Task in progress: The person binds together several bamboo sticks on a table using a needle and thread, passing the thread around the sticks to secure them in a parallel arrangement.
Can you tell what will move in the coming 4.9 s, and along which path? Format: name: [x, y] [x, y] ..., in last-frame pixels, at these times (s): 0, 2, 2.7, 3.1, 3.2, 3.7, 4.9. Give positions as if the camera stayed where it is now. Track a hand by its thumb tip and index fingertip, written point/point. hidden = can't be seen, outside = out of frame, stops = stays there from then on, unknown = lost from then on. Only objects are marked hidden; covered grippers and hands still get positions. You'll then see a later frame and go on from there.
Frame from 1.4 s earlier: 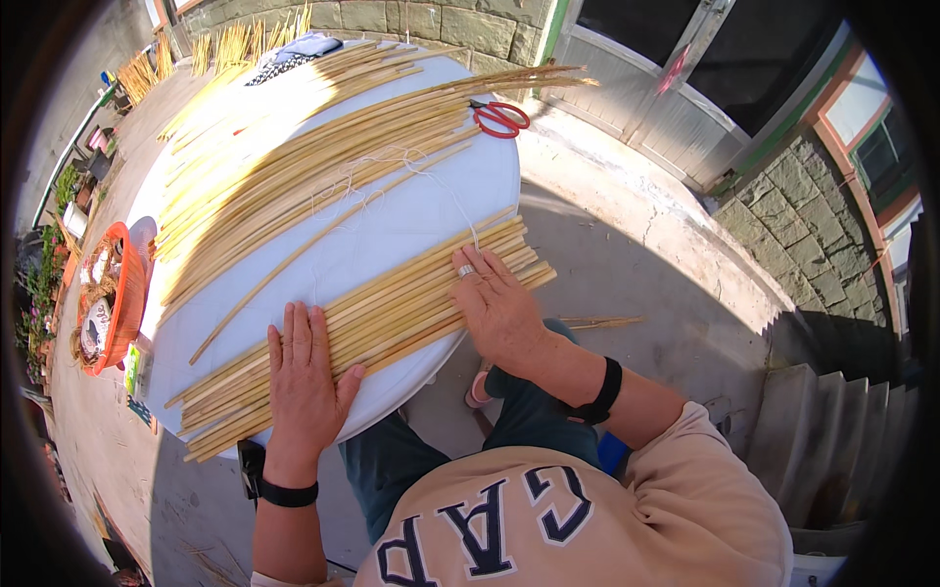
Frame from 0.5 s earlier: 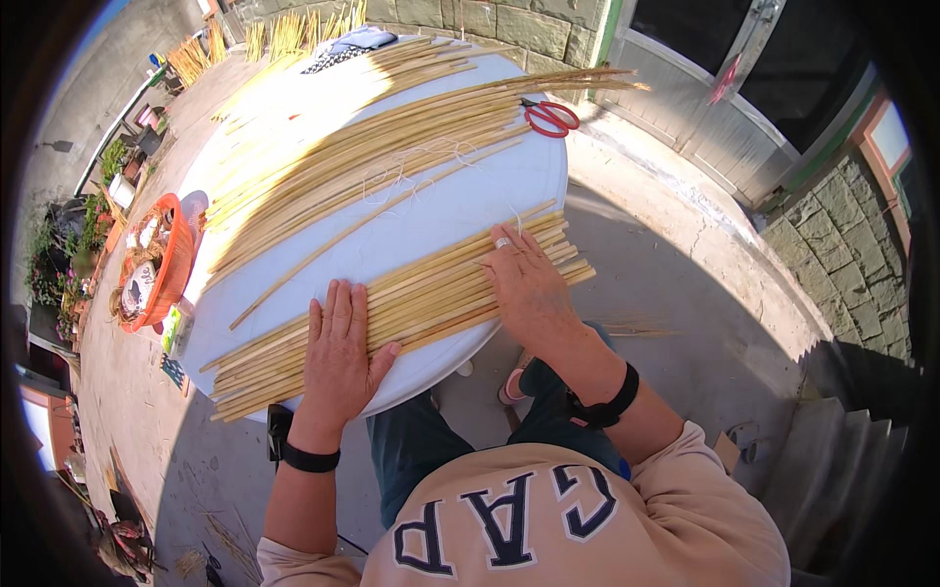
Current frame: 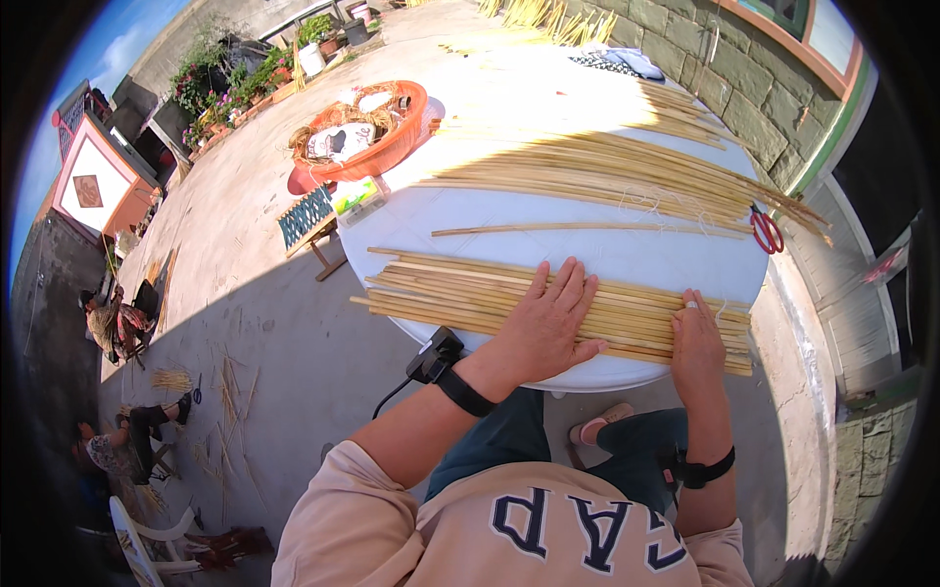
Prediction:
needle with white thread: [668, 213] [668, 213] [668, 213] [694, 245] [691, 244] [693, 240] [683, 214]
left hand: [603, 344]/[590, 276] [504, 302]/[479, 253] [477, 300]/[463, 253] unknown

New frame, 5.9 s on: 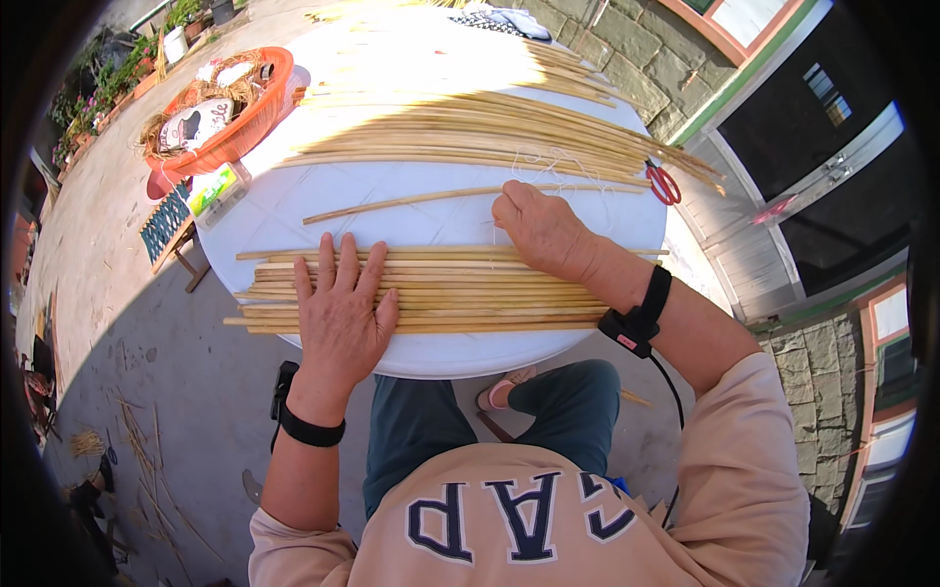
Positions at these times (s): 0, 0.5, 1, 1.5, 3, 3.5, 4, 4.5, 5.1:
needle with white thread: [536, 176] [537, 180] [541, 181] [591, 174] [583, 202] [586, 201] [583, 190] [568, 169] [540, 172]
left hand: [388, 289]/[377, 244] [392, 289]/[379, 245] [392, 288]/[377, 243] [367, 284]/[358, 239] [565, 340]/[555, 270] [558, 345]/[556, 271] [570, 350]/[575, 289] [481, 341]/[487, 308] [476, 293]/[476, 251]
right hand: [502, 225]/[504, 216] [507, 223]/[511, 213] [499, 225]/[505, 217] [639, 116]/[639, 117] [664, 280]/[657, 279] [659, 291]/[652, 287] [708, 267]/[703, 263] [679, 158]/[675, 156] [552, 209]/[553, 205]

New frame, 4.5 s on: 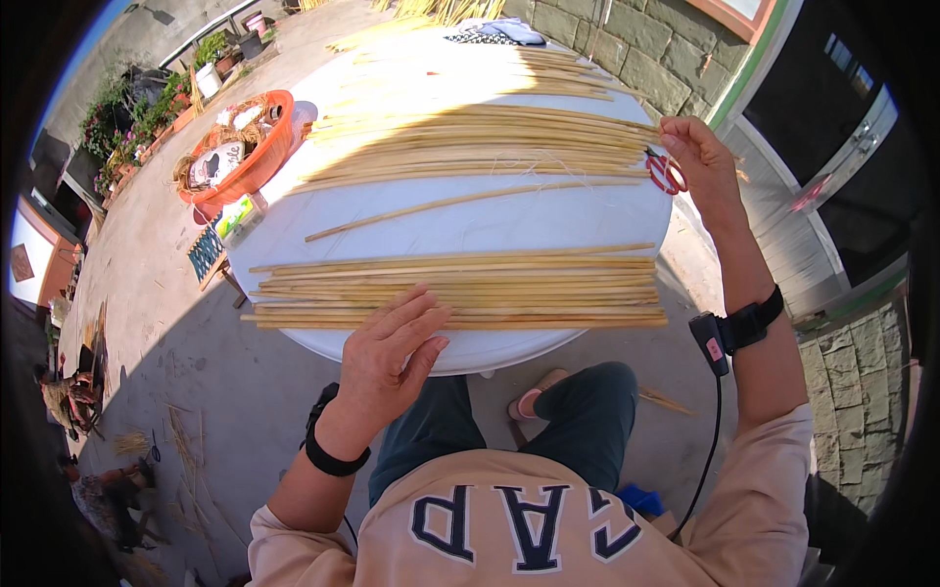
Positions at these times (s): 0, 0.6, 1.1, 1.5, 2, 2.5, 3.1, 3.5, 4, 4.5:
needle with white thread: [558, 169] [528, 176] [541, 172] [561, 182] [518, 170] stops
left hand: [444, 338]/[446, 307] [454, 296]/[452, 256] [481, 330]/[450, 269] [484, 325]/[461, 271] [502, 326]/[475, 273] [505, 329]/[477, 276] stops
right hand: [664, 139]/[660, 137] [542, 211]/[543, 207] [577, 172]/[576, 161] [637, 190]/[638, 184] [525, 253]/[529, 246] [521, 259]/[525, 253] [517, 257]/[521, 247] stops

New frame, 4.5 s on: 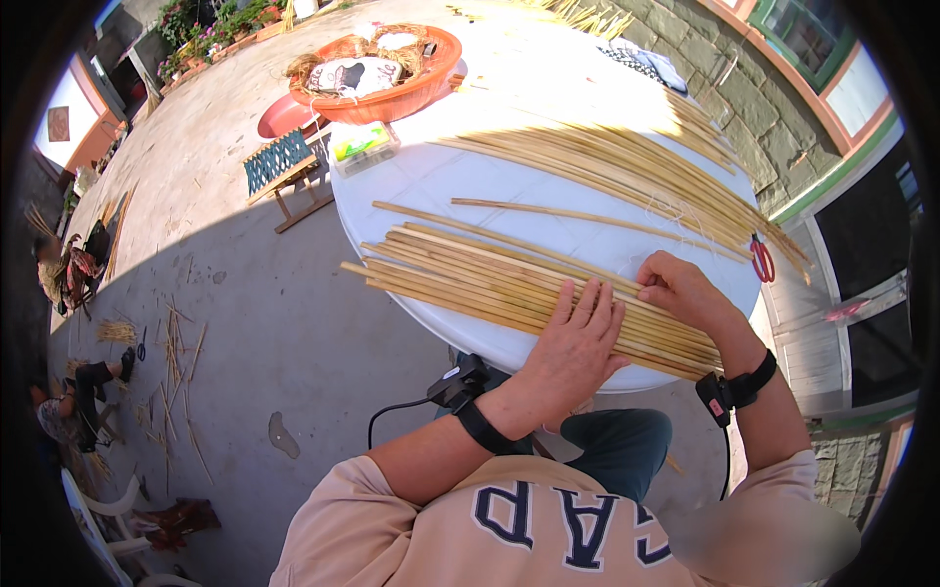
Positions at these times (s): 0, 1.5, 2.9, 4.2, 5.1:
pair of bamboo sticks: [555, 261] [570, 265] [620, 208] [609, 225] [598, 222]
needle with white thread: [676, 217] [676, 217] [673, 261] [672, 308] [519, 264]
right hand: [643, 295]/[648, 282] [628, 284]/[634, 270] [687, 270]/[678, 279] [691, 301]/[695, 307] [679, 300]/[681, 299]

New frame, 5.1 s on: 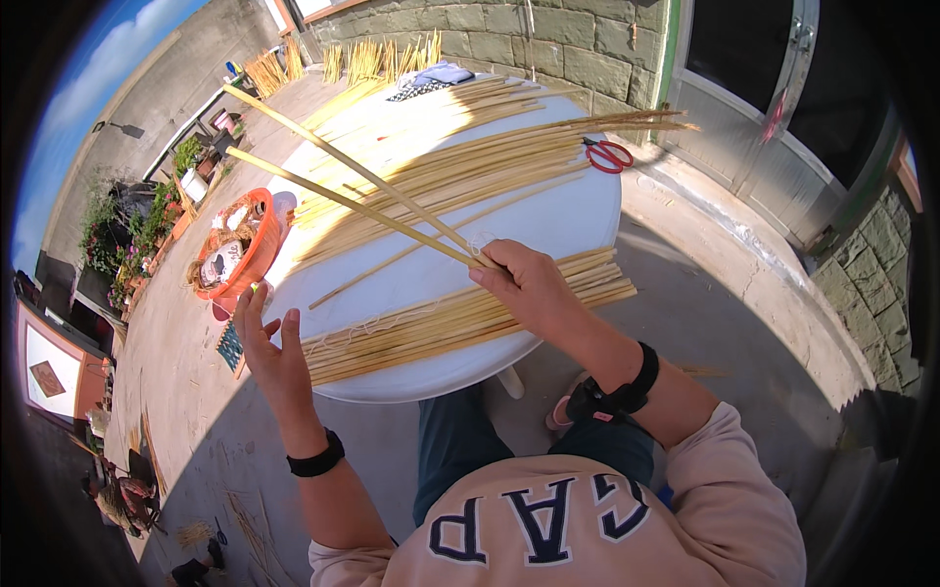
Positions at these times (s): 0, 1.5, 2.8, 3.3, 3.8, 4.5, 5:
pair of bamboo sticks: [448, 242] [342, 313] [413, 308] [413, 309] [417, 303] [412, 303] [394, 320]
needle with white thread: [360, 326] [339, 295] [464, 239] [495, 245] [565, 259] [450, 319] [599, 225]
left hand: [290, 321]/[268, 296] [280, 276]/[302, 275] [395, 264]/[408, 283] [396, 269]/[401, 289] [393, 264]/[413, 280] [386, 266]/[413, 253] [359, 272]/[381, 282]
right hand: [473, 271]/[485, 267] [461, 306]/[459, 284] [585, 165]/[585, 174] [642, 116]/[634, 124] [626, 139]/[623, 150] [433, 251]/[452, 250] [650, 129]/[648, 138]

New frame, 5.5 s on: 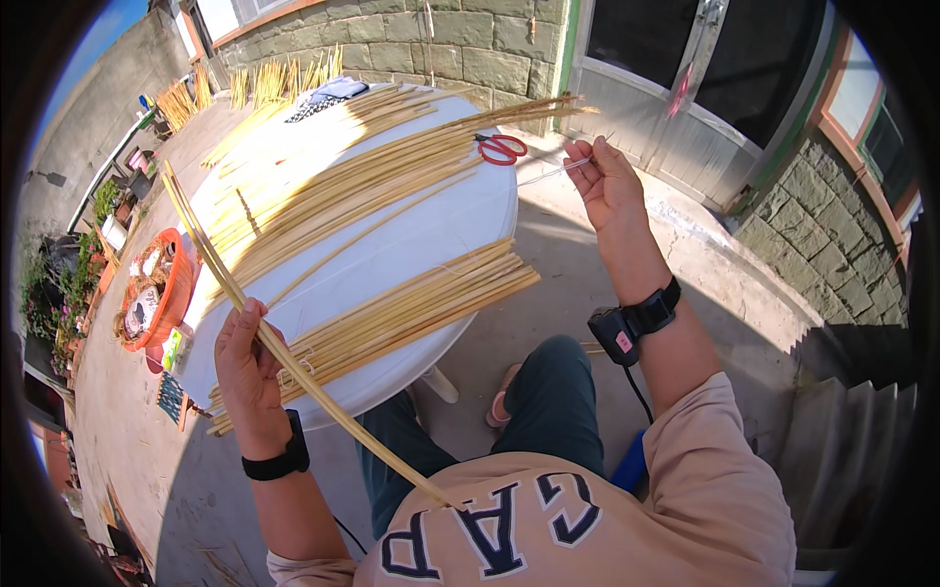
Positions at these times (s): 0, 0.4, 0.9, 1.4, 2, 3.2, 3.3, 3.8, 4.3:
pair of bamboo sticks: [288, 361] [289, 336] [285, 327] [314, 311] [467, 233] [395, 238] [404, 221] [435, 200] [427, 215]
needle with white thread: [492, 191] [466, 266] [436, 277] [429, 282] [281, 368] [277, 373] [277, 373] [386, 269] [337, 264]
left hand: [241, 299]/[258, 309] [246, 278]/[265, 292] [264, 299]/[280, 298] [302, 287]/[310, 291] [188, 337]/[194, 342] [372, 297]/[336, 268] [386, 288]/[346, 251] [394, 274]/[388, 270] [319, 289]/[317, 300]
right hand: [601, 138]/[592, 143] [525, 136]/[526, 141] [395, 226]/[403, 225] [341, 352]/[355, 360] [458, 231]/[459, 246] [410, 251]/[403, 278] [421, 235]/[412, 263] [447, 210]/[439, 235] [439, 230]/[435, 250]

